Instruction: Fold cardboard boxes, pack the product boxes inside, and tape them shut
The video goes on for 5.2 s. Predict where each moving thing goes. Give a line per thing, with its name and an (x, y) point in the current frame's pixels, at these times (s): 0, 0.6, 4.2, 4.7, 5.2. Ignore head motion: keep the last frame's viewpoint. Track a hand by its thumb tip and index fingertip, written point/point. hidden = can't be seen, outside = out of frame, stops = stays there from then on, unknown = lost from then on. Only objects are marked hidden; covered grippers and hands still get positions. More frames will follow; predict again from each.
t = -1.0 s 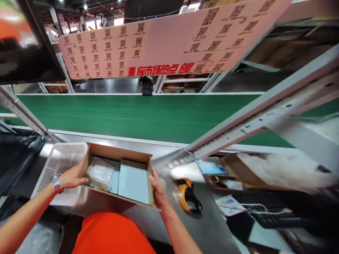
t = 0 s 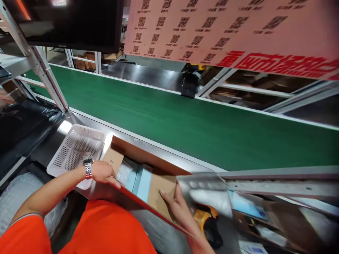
brown cardboard box: (144, 187) (137, 186) (137, 181) stops
flat light blue product box: (145, 183) (145, 183) (180, 222) (196, 236) (196, 236)
thick light blue product box: hidden hidden (153, 195) (154, 197) (159, 199)
left hand: (121, 189)/(111, 183) (130, 201)/(138, 181) unknown

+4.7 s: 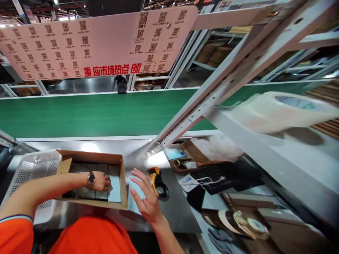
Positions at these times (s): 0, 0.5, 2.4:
thick light blue product box: (114, 185) (114, 185) (65, 161)
left hand: (101, 188)/(102, 191) (95, 187)/(102, 190) (45, 159)/(50, 153)
right hand: (133, 187)/(129, 179) (127, 186)/(121, 181) (110, 177)/(112, 167)

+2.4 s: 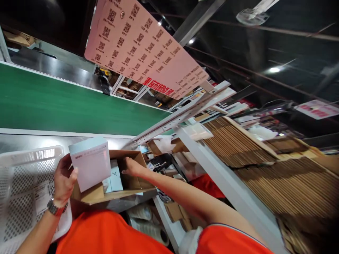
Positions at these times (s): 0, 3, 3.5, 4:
flat light blue product box: (147, 186) (147, 186) (139, 186) (133, 186)
thick light blue product box: (91, 164) (125, 173) (123, 177) (121, 181)
left hand: (78, 165)/(72, 155) (127, 160)/(122, 165) unknown
right hand: (124, 173)/(123, 164) (149, 169)/(143, 169) unknown

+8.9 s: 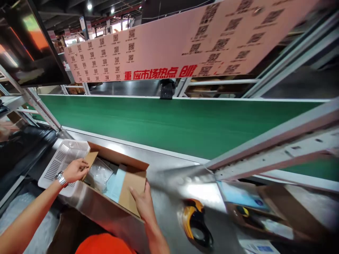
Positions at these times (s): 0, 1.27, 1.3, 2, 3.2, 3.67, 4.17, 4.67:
brown cardboard box: (114, 183) (105, 177) (106, 177) (108, 185) (109, 178) (114, 181) (120, 187) (117, 187)
yellow tape dispenser: (196, 224) (196, 224) (196, 224) (196, 224) (196, 224) (196, 224) (192, 216) hidden
left hand: (89, 168)/(91, 169) (107, 200)/(113, 178) (108, 201)/(113, 178) (108, 199)/(111, 172) (110, 198)/(115, 172) (110, 197)/(121, 175) (105, 192)/(117, 174) (107, 194)/(114, 170)
right hand: (131, 185)/(142, 176) (131, 156)/(134, 148) (128, 155)/(131, 149) (122, 187)/(124, 172) (125, 165)/(133, 168) (148, 181)/(155, 179) (176, 218)/(187, 211) unknown

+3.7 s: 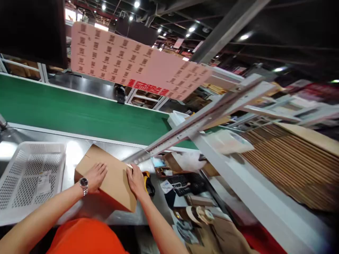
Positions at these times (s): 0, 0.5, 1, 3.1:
brown cardboard box: (106, 178) (113, 181) (112, 182) (112, 184)
yellow tape dispenser: (149, 185) (150, 183) hidden (105, 164)
left hand: (100, 194)/(108, 170) (93, 192)/(103, 170) (97, 193)/(100, 167) (71, 147)/(72, 151)
right hand: (131, 168)/(131, 165) (144, 188)/(146, 181) unknown

